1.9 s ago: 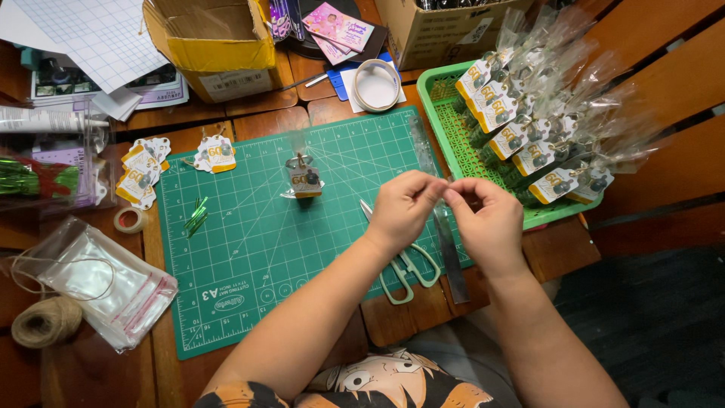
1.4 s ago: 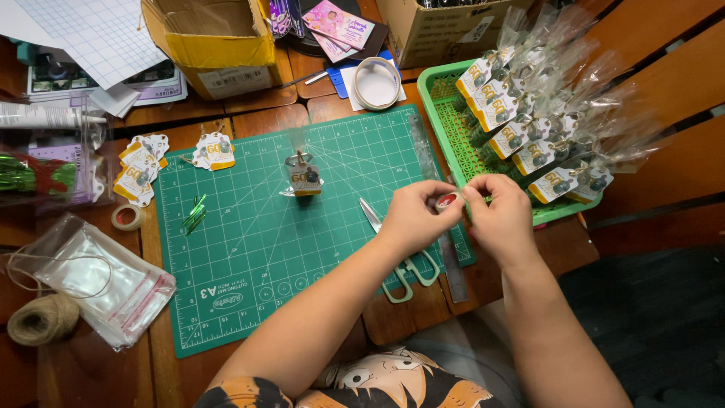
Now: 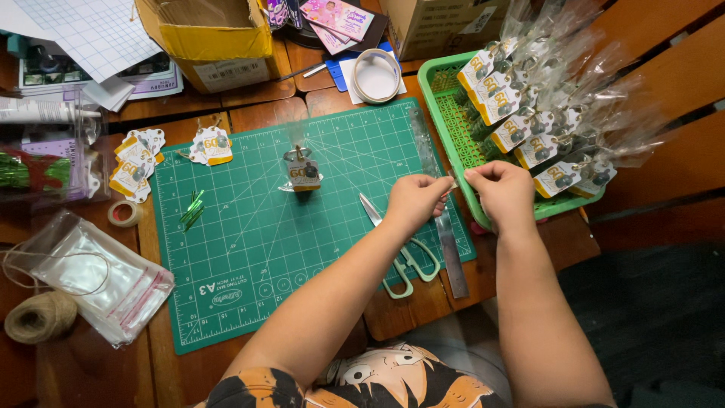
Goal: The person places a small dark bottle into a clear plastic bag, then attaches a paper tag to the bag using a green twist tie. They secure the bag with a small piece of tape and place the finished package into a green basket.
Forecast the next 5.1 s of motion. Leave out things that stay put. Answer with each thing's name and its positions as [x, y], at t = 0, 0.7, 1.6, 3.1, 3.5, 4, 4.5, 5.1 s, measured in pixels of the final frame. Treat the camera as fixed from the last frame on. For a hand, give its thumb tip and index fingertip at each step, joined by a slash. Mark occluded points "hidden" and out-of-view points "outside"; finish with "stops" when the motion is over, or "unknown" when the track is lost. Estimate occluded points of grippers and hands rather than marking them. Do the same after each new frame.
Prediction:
small dark bottle in clear bag with tag: [302, 172] [302, 172] [283, 183] [301, 188] [293, 188] [295, 186] [299, 188] [304, 190]
small tape roll with red core: [439, 204] [447, 190] stops
left hand: [452, 185]/[447, 196] [320, 206]/[311, 188] [324, 212]/[311, 175] [337, 219]/[327, 188] [333, 216]/[321, 182] [336, 213]/[323, 184] [339, 213]/[323, 180] [344, 214]/[328, 185]
right hand: [469, 173]/[471, 172] [479, 180]/[480, 175] [338, 188]/[331, 178] [348, 204]/[349, 196] [353, 195]/[354, 195] [346, 190]/[344, 187] [346, 188]/[346, 188] [344, 193]/[344, 183]

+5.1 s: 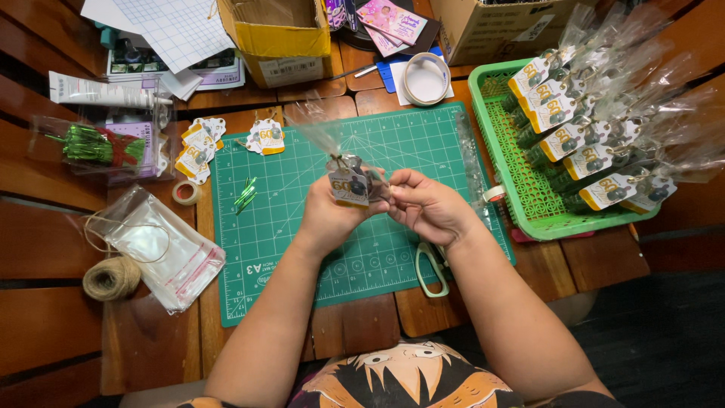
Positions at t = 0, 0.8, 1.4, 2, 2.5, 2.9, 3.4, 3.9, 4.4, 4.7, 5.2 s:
small dark bottle in clear bag with tag: [355, 182] [361, 184] [354, 170] [356, 166] [392, 153] [392, 174] [392, 174] [377, 157] [381, 166] [380, 163] [382, 160]
left hand: [393, 208]/[381, 179] [408, 193]/[387, 170] [401, 175]/[386, 151] [394, 164]/[391, 145] [422, 247]/[414, 231] [393, 191]/[399, 164] [397, 191]/[397, 168] [383, 177]/[373, 151] [385, 185]/[375, 162] [384, 183]/[373, 156] [391, 180]/[375, 159]
right hand: [391, 189]/[390, 180] [402, 179]/[401, 169] [408, 170]/[408, 162] [408, 164]/[416, 153] [412, 164]/[427, 145] [403, 187]/[409, 169] [403, 191]/[404, 146] [519, 155]/[488, 153] [500, 148]/[500, 170] [501, 155]/[509, 167] [491, 117]/[488, 109]

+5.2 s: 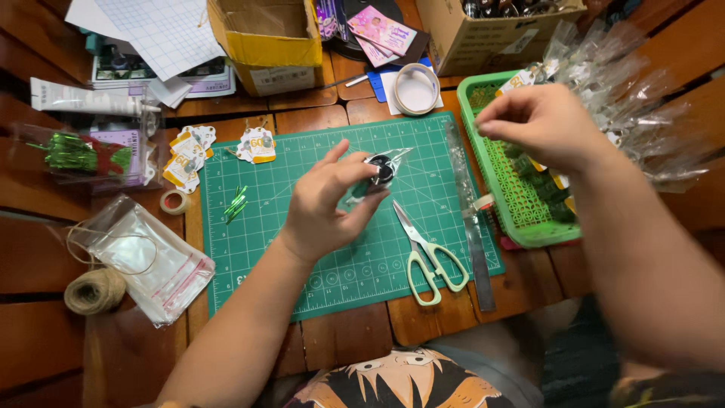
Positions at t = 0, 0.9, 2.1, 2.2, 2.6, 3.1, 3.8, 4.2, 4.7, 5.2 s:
small dark bottle in clear bag with tag: [377, 173] [366, 167] [361, 169] [361, 169] [360, 166] [358, 164] [363, 162] [364, 162] [368, 186] [368, 188]
left hand: [386, 192]/[370, 173] [376, 175]/[372, 166] [376, 174]/[361, 159] [376, 175]/[361, 159] [375, 173]/[361, 158] [372, 173]/[355, 168] [373, 174]/[365, 163] [376, 177]/[368, 164] [356, 172]/[356, 142] [357, 175]/[365, 149]
right hand: [481, 131]/[478, 123] [377, 162]/[380, 163] [370, 155]/[371, 158] [368, 157]/[371, 157] [368, 159]/[370, 157] [370, 151]/[368, 150] [377, 143]/[399, 135] [378, 139]/[403, 118] [390, 145]/[379, 119] [379, 149]/[378, 143]

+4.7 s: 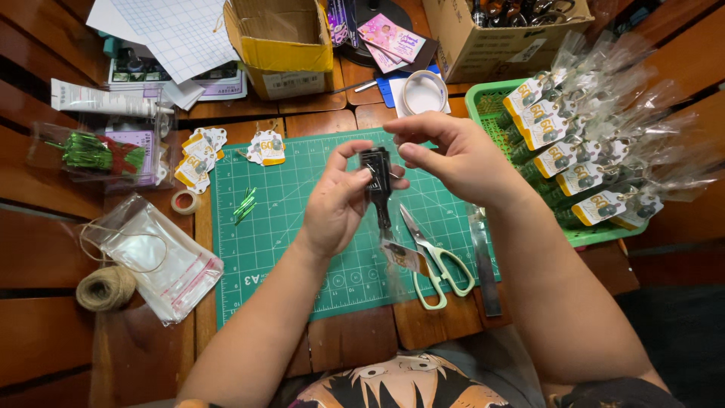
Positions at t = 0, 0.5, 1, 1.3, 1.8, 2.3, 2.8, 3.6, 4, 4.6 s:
small dark bottle in clear bag with tag: [378, 187] [378, 189] [374, 189] [374, 189] [372, 187] [378, 190] [375, 184] [387, 187] [393, 187] [397, 187]
left hand: [367, 173]/[367, 144] [367, 176]/[376, 151] [372, 168]/[377, 149] [371, 167]/[376, 147] [372, 170]/[375, 146] [393, 195]/[370, 136] [390, 182]/[378, 128] [404, 203]/[407, 156] [401, 197]/[394, 189] [409, 197]/[400, 182]
right hand: [401, 147]/[390, 122] [389, 152]/[389, 145] [393, 146]/[389, 148] [392, 162]/[386, 149] [381, 151]/[379, 151] [383, 153]/[381, 154] [386, 158]/[388, 161] [398, 186]/[405, 176] [401, 176]/[411, 166] [424, 175]/[429, 168]

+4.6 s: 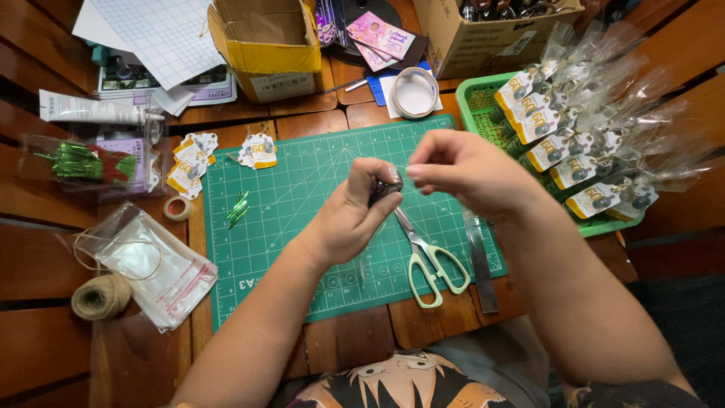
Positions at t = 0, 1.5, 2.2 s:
left hand: [396, 197]/[387, 183] [384, 184]/[376, 173] [399, 190]/[392, 176]
right hand: [411, 175]/[416, 168] [497, 183]/[498, 186] [430, 173]/[422, 164]

